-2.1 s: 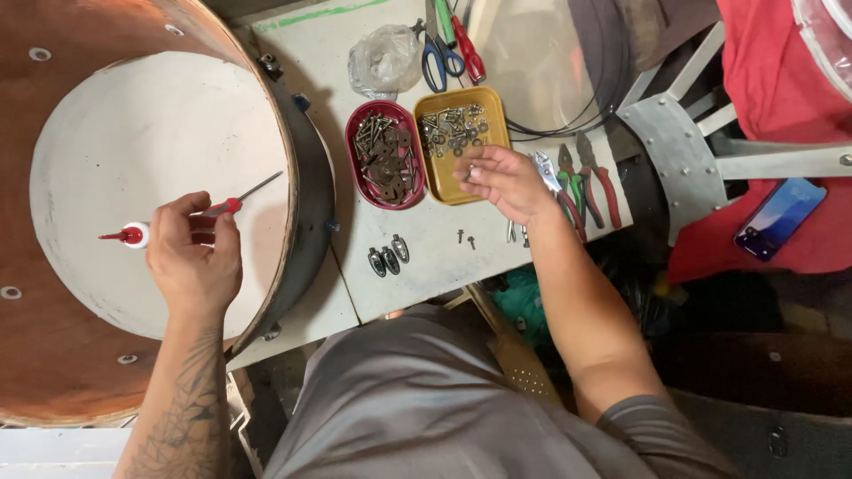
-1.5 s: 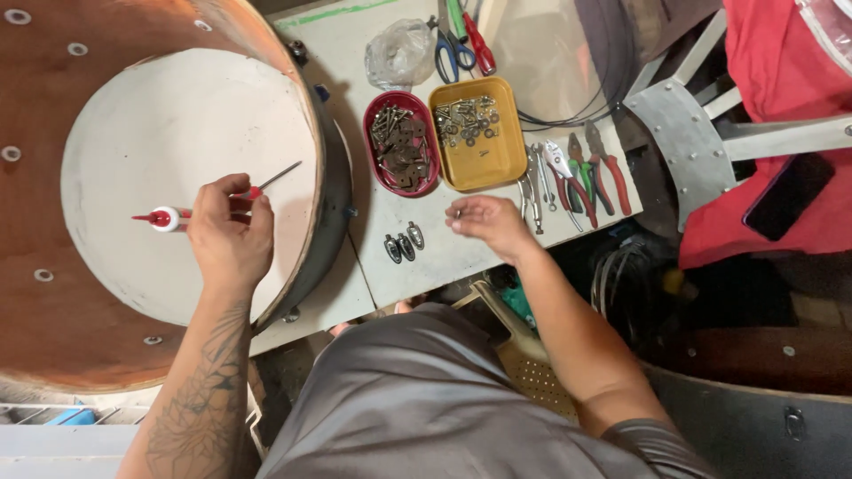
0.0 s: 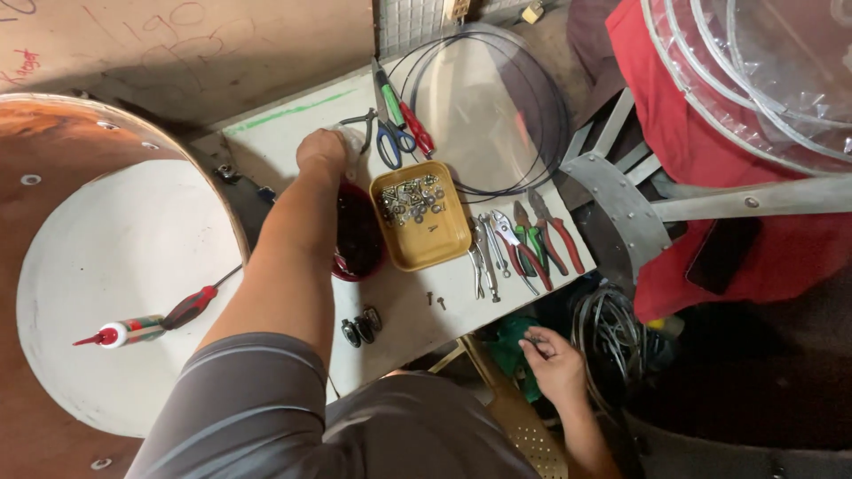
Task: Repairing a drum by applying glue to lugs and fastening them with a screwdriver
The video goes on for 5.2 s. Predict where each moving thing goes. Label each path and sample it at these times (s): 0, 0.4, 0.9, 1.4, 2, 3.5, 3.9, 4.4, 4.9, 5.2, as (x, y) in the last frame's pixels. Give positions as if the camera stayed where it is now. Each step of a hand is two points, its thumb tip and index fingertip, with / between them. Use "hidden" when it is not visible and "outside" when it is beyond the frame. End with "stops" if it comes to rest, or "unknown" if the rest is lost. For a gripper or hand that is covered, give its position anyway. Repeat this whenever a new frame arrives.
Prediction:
glue bottle with red nozzle: (126, 331) (126, 331) (126, 331) (126, 331) (126, 331) (126, 331) (121, 343) (42, 326) (111, 405) (110, 422)
chrome drum lug: (373, 319) (373, 319) (373, 319) (373, 319) (373, 319) (373, 319) (368, 327) (371, 320) (300, 335) (287, 353)
small metal screw: (531, 338) (528, 330) (502, 323) (448, 257) (287, 346) (397, 335) hidden hidden hidden hidden
small silver washer: hidden hidden hidden (395, 226) (314, 315) hidden hidden hidden hidden hidden
left hand: (335, 151)/(338, 147) (342, 158)/(334, 146) (328, 150)/(323, 152) (389, 252)/(395, 223) (257, 390)/(252, 373) (116, 383)/(88, 346) (136, 360)/(121, 338) (69, 344)/(36, 327) (119, 416)/(98, 389) (112, 426)/(103, 410)
right hand: (524, 343)/(529, 330) (521, 335)/(525, 321) (500, 329)/(504, 312) (449, 265)/(455, 246) (313, 330)/(314, 313) (390, 341)/(401, 324) (366, 331)/(371, 316) (361, 329)/(367, 307) (295, 375)/(283, 336) (270, 393)/(266, 354)

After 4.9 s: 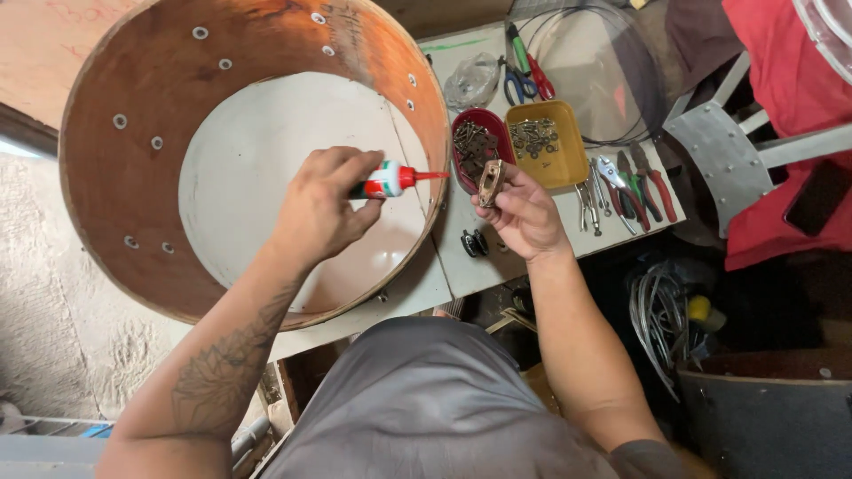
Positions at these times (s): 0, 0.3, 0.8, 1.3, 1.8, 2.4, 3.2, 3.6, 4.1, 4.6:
glue bottle with red nozzle: (379, 182) (389, 186) (389, 186) (388, 186) (388, 186) (297, 167) (271, 199) stops
chrome drum lug: (490, 182) (477, 196) (469, 201) (468, 199) (467, 199) (498, 197) (541, 224) (563, 223) (622, 266) (591, 229)
left hand: (374, 199)/(382, 161) (378, 199)/(396, 169) (371, 191)/(392, 169) (374, 187)/(392, 167) (373, 190)/(390, 168) (312, 182)/(293, 159) (241, 223)/(211, 197) (462, 230)/(450, 230) (519, 251)/(514, 251) (537, 192)/(534, 195)
right hand: (500, 202)/(493, 168) (476, 215)/(480, 179) (461, 218)/(474, 189) (459, 217)/(473, 188) (459, 214)/(473, 188) (491, 214)/(506, 187) (533, 234)/(547, 215) (556, 233)/(574, 214) (613, 274)/(634, 257) (583, 237)/(605, 219)

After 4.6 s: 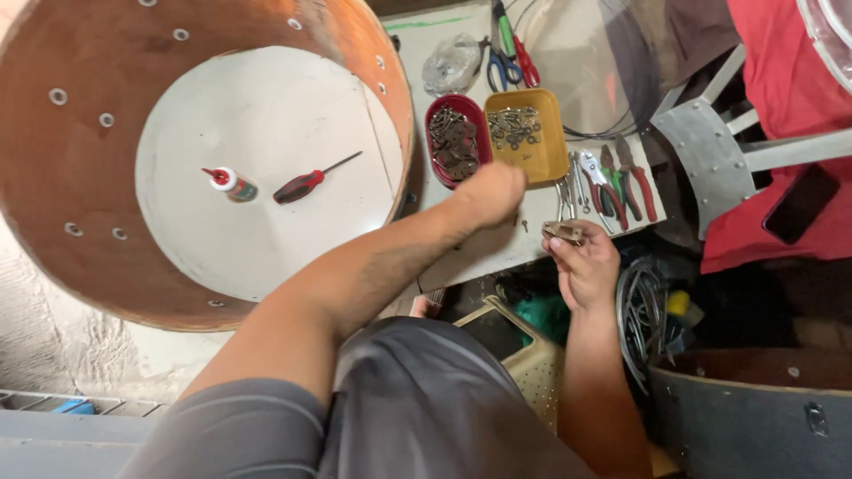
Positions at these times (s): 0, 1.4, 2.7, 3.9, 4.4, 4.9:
chrome drum lug: (563, 233) (451, 197) (438, 192) (428, 190) stops
left hand: (510, 192)/(507, 194) (403, 180)/(403, 179) (392, 181)/(394, 169) (404, 181)/(402, 192) (404, 180)/(402, 189) (363, 171)/(358, 173)
right hand: (553, 241)/(576, 224) (444, 209)/(457, 186) (432, 205)/(444, 179) (426, 201)/(426, 177) stops

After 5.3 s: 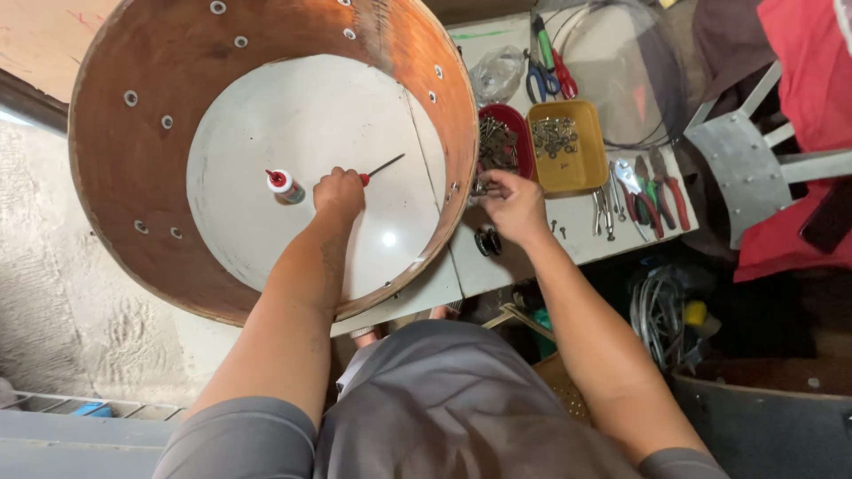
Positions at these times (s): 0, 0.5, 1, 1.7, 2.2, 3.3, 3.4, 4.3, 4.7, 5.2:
red and black screwdriver: (362, 180) (375, 180) (380, 184) (382, 183) (382, 176) (380, 178) (379, 174) (381, 174) (383, 169) (385, 162)
left hand: (354, 190)/(347, 185) (351, 187)/(363, 179) (359, 191)/(375, 179) (359, 189)/(375, 177) (358, 177)/(366, 159) (358, 177)/(348, 155) (360, 155)/(352, 150) (354, 145)/(359, 166) (363, 135)/(362, 144) (363, 132)/(365, 145)
right hand: (476, 204)/(480, 177) (475, 197)/(476, 172) (474, 198)/(476, 173) (472, 199)/(476, 174) (475, 201)/(478, 174) (476, 203)/(481, 178) (478, 201)/(482, 177) (477, 200)/(479, 177) (478, 200)/(480, 177) (483, 187)/(483, 163)

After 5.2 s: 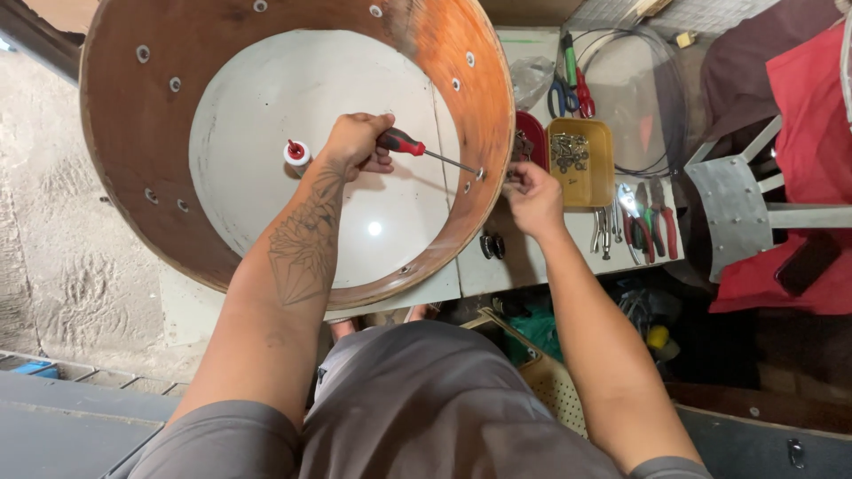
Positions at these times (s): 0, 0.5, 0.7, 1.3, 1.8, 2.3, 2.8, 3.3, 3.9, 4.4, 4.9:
left hand: (393, 115)/(391, 128) (391, 127)/(392, 149) (378, 129)/(382, 145) (383, 126)/(368, 123) (388, 125)/(384, 137) (389, 131)/(386, 149) (390, 120)/(386, 130) (389, 113)/(386, 119) (390, 122)/(373, 115) (396, 132)/(376, 114) (396, 122)/(386, 134)
right hand: (503, 189)/(508, 164) (506, 179)/(513, 151) (512, 171)/(513, 151) (489, 177)/(514, 156) (492, 176)/(515, 161) (492, 180)/(515, 166) (495, 179)/(517, 163) stops

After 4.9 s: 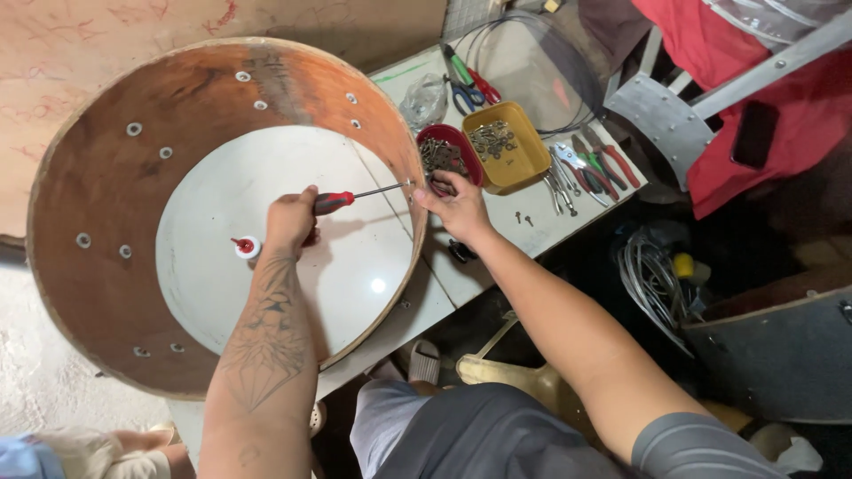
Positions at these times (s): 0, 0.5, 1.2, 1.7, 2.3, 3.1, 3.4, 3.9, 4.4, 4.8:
left hand: (315, 188)/(314, 201) (309, 185)/(310, 198) (314, 193)/(292, 182) (310, 185)/(287, 186) (309, 194)/(292, 188) (312, 194)/(294, 191) (306, 183)/(316, 203) (314, 187)/(302, 191) (313, 182)/(309, 189) (312, 179)/(311, 185)
right hand: (417, 191)/(435, 173) (416, 193)/(436, 175) (423, 196)/(436, 175) (418, 215)/(436, 177) (418, 215)/(436, 177) (431, 182)/(428, 162) (430, 184)/(425, 161) (434, 180)/(431, 156) (435, 179)/(433, 156) (434, 180)/(430, 163)

